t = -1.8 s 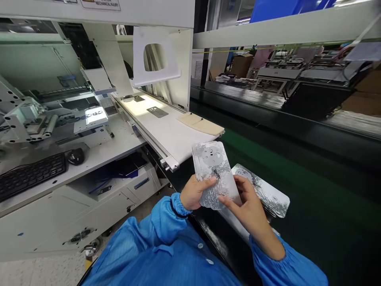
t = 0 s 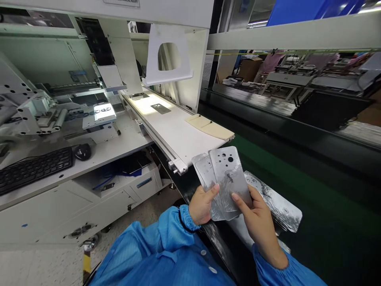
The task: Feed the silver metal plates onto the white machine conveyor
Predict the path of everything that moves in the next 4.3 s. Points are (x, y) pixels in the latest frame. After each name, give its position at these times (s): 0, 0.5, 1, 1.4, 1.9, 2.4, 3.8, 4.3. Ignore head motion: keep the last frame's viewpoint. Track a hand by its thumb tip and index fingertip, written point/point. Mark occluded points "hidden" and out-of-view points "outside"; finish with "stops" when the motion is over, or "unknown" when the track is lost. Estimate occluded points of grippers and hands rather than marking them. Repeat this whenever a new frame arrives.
silver metal plate: (230, 179) (190, 129) (168, 116) (169, 115) (168, 113) (168, 112) (164, 104) (164, 104)
left hand: (222, 184)/(225, 178) (211, 195)/(214, 195) (211, 193)/(214, 192) (210, 194)/(214, 193) (210, 195)/(214, 193) (208, 194)/(215, 194) (213, 194)/(219, 192) (219, 203)/(223, 192)
right hand: (234, 192)/(237, 183) (207, 141)/(212, 136) (183, 149)/(187, 140) (182, 143)/(184, 135) (182, 142)/(186, 134) (182, 144)/(186, 135) (220, 191)/(222, 186) (225, 191)/(229, 177)

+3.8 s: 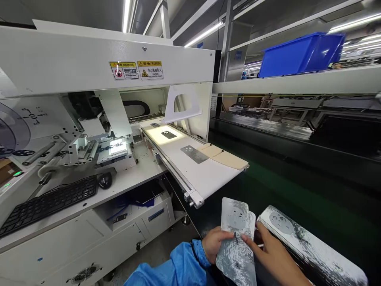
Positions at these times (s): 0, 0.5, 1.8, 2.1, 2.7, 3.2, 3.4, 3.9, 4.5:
silver metal plate: hidden hidden hidden hidden hidden hidden hidden (234, 222) (249, 214)
left hand: (233, 235)/(241, 233) (243, 248)/(245, 234) (244, 248)/(248, 241) (244, 253)/(247, 237) (238, 241)/(247, 234) (235, 238)/(244, 230) (235, 237)/(241, 228) (238, 237)/(237, 223) (223, 224)/(232, 224)
right hand: (242, 231)/(243, 225) (246, 232)/(248, 214) (243, 239)/(235, 220) (240, 238)/(235, 218) (242, 236)/(240, 214) (248, 232)/(245, 215) (248, 234)/(241, 223) (244, 234)/(241, 233) (270, 226)/(270, 226)

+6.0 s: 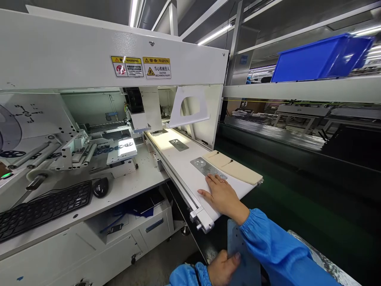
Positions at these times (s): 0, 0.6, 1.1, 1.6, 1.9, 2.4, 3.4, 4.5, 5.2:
silver metal plate: (208, 169) (208, 168) (216, 182) stops
silver metal plate: (243, 256) (242, 256) (246, 268) (250, 276) (250, 277) (250, 278) (251, 281) (271, 285) (269, 279)
left hand: (237, 254)/(239, 258) (237, 256)/(243, 257) (239, 259)/(254, 264) (239, 260)/(250, 264) (238, 261)/(250, 264) (239, 261)/(250, 262) (240, 263)/(252, 264) (239, 259)/(241, 252) (235, 256)/(238, 247)
right hand: (198, 189)/(206, 177) (203, 190)/(209, 177) (273, 266)/(263, 249) outside/(276, 265) outside/(274, 266) outside/(271, 266) outside/(269, 266) (280, 271)/(274, 261) outside/(268, 267)

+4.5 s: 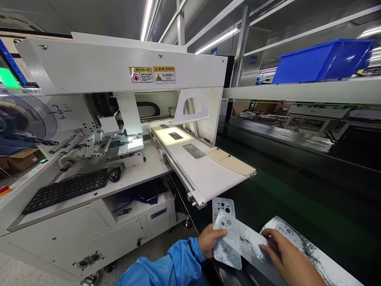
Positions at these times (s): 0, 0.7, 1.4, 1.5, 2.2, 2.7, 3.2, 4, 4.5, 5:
silver metal plate: (245, 241) (246, 240) (246, 240) (247, 238) (211, 169) (206, 164) (206, 162) (203, 158) stops
silver metal plate: (226, 234) (225, 234) (224, 235) (223, 234) (226, 228) (225, 231) (226, 229) (226, 231) (230, 232) (236, 236)
left hand: (227, 231)/(231, 229) (225, 231)/(228, 226) (218, 218)/(227, 223) (216, 216)/(227, 221) (220, 220)/(231, 226) (222, 219)/(230, 227) (222, 220)/(230, 226) (221, 220)/(231, 225) (224, 226)/(235, 231) (226, 232)/(236, 239)
right hand: (261, 243)/(258, 237) (260, 261)/(253, 243) (262, 262)/(256, 244) (263, 260)/(260, 243) (216, 178)/(221, 171) (206, 184)/(210, 175) (204, 180)/(210, 172) (211, 190)/(214, 180) unknown

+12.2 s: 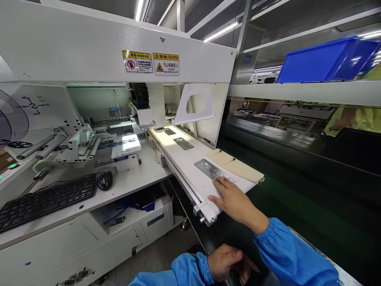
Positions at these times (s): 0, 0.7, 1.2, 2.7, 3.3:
left hand: (237, 248)/(260, 274) (237, 248)/(260, 274) (236, 247)/(259, 274) (245, 257)/(255, 270) (248, 259)/(257, 272)

